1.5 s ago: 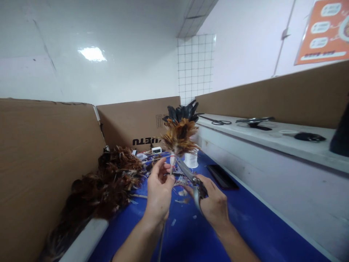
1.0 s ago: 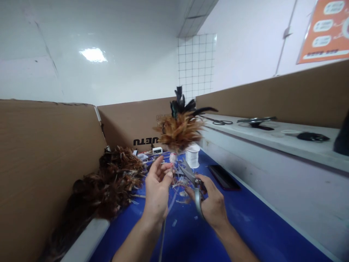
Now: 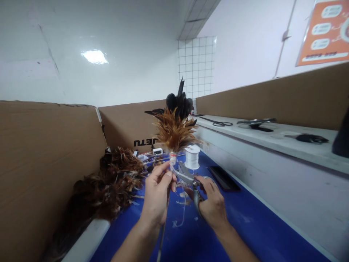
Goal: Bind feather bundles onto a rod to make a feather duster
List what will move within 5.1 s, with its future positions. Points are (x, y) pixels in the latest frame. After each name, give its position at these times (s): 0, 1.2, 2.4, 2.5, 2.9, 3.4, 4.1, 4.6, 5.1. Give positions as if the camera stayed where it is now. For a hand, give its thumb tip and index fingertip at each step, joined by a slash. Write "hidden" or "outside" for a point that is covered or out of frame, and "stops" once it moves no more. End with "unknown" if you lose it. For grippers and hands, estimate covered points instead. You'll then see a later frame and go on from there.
feather duster with brown and black feathers: (174, 138) (176, 142) (177, 142) (176, 140) (178, 141) (187, 146) (184, 146) (181, 142) (173, 143)
large silver scissors: (195, 186) (196, 186) (199, 184) (197, 183) (196, 185) (198, 187) (195, 188) (201, 184) (206, 183)
left hand: (173, 170)/(173, 162) (174, 170)/(175, 167) (175, 170)/(177, 169) (174, 170)/(176, 170) (175, 171)/(177, 170) (183, 177)/(184, 173) (182, 177)/(183, 181) (178, 170)/(176, 164) (171, 166)/(170, 163)
right hand: (192, 189)/(195, 177) (194, 188)/(196, 177) (198, 185)/(202, 175) (198, 186)/(201, 175) (195, 187)/(199, 177) (198, 187)/(200, 177) (202, 189)/(198, 180) (197, 185)/(200, 177) (199, 182)/(204, 175)

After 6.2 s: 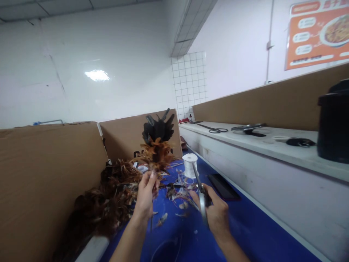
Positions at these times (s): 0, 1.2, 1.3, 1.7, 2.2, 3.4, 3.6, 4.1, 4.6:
feather duster with brown and black feathers: (156, 157) (157, 164) (155, 167) (147, 173) (149, 178) (160, 183) (160, 183) (153, 182) (153, 180)
large silver scissors: (201, 191) (206, 187) (204, 188) (203, 188) (205, 187) (216, 183) (214, 183) (210, 188) (206, 189)
left hand: (156, 174)/(156, 177) (151, 183)/(151, 180) (148, 186)/(149, 182) (143, 195)/(144, 190) (145, 199)/(144, 192) (151, 204)/(150, 194) (150, 203)/(149, 193) (145, 202)/(144, 191) (148, 203)/(149, 196)
right hand: (194, 193)/(200, 185) (200, 187)/(204, 181) (199, 188)/(203, 182) (197, 189)/(201, 182) (195, 189)/(200, 182) (206, 184)/(210, 179) (205, 185)/(208, 181) (199, 190)/(205, 181) (198, 190)/(201, 184)

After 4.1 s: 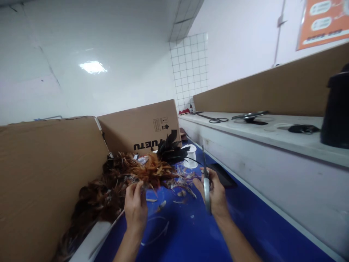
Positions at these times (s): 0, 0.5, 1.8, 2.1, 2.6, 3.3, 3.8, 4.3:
feather duster with brown and black feathers: (151, 172) (151, 171) (139, 174) (141, 171) (146, 152) (151, 125) (149, 132) (128, 151)
large silver scissors: (206, 177) (205, 178) (228, 209) (224, 207) stops
left hand: (144, 191)/(142, 182) (146, 192)/(147, 186) (147, 190)/(148, 184) (147, 189)/(146, 181) (154, 194)/(157, 193) (168, 207)/(172, 210) (182, 232)/(185, 232) (183, 221)/(180, 219)
right hand: (195, 179)/(201, 171) (194, 179)/(198, 173) (204, 221)/(202, 212) (165, 261)/outside (161, 201)/(160, 201) (168, 172)/(168, 172) (172, 168)/(171, 169) (165, 168)/(164, 169)

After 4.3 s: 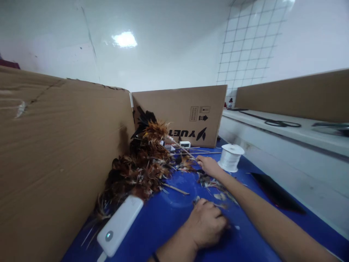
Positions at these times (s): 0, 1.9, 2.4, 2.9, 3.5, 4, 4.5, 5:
small tan and white feather: hidden hidden hidden hidden (167, 176) (168, 194) (176, 197) (182, 200)
thin dark brown feather: hidden hidden (212, 204) (202, 208) (201, 209) (199, 208) hidden hidden
left hand: (229, 228)/(222, 224) (221, 230)/(221, 229) (201, 204)/(202, 202) (149, 192)/(148, 192) (161, 171)/(160, 168) (169, 179)/(169, 177) (172, 183)/(174, 181) (172, 184)/(172, 178)
right hand: (200, 162)/(197, 162) (212, 213)/(201, 203) (216, 212)/(208, 200) (211, 213)/(200, 206) (211, 213)/(201, 209) (207, 209)/(200, 207) (177, 214)/(178, 220) (193, 208)/(188, 205)

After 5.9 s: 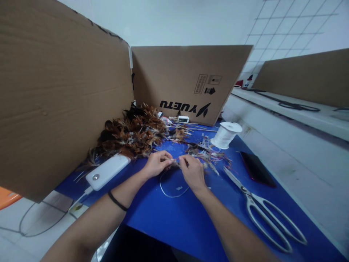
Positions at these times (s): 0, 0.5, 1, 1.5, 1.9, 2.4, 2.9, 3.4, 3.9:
left hand: (174, 162)/(173, 160) (170, 159)/(172, 159) (170, 161)/(174, 162) (169, 161)/(172, 160) (169, 159)/(172, 159) (166, 157)/(170, 158) (168, 159)/(172, 160) (167, 158)/(169, 160) (159, 152)/(162, 153)
right hand: (181, 157)/(179, 161) (182, 158)/(179, 161) (176, 161)/(173, 163) (177, 160)/(175, 162) (178, 160)/(176, 166) (176, 161)/(173, 166) (180, 159)/(178, 162) (179, 159)/(178, 163) (186, 156)/(185, 160)

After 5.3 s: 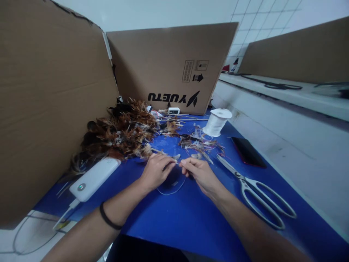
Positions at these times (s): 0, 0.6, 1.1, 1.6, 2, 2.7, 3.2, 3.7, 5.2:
small tan and white feather: (174, 161) (173, 160) (172, 159) (173, 159) (170, 159) (166, 159) (166, 159) hidden hidden
small brown feather: hidden hidden hidden hidden hidden (147, 149) (149, 147) (176, 164) (189, 156)
left hand: (174, 165)/(176, 163) (168, 161)/(171, 163) (165, 159)/(168, 160) (164, 157)/(165, 159) (160, 153)/(161, 154) (141, 143)/(144, 143) (146, 149)/(147, 149) (175, 169)/(181, 164) (185, 153)/(185, 152)
right hand: (182, 160)/(183, 170) (184, 159)/(186, 168) (186, 158)/(187, 165) (187, 156)/(189, 166) (209, 147)/(206, 149) (226, 148)/(225, 149) (212, 150)/(208, 148) unknown

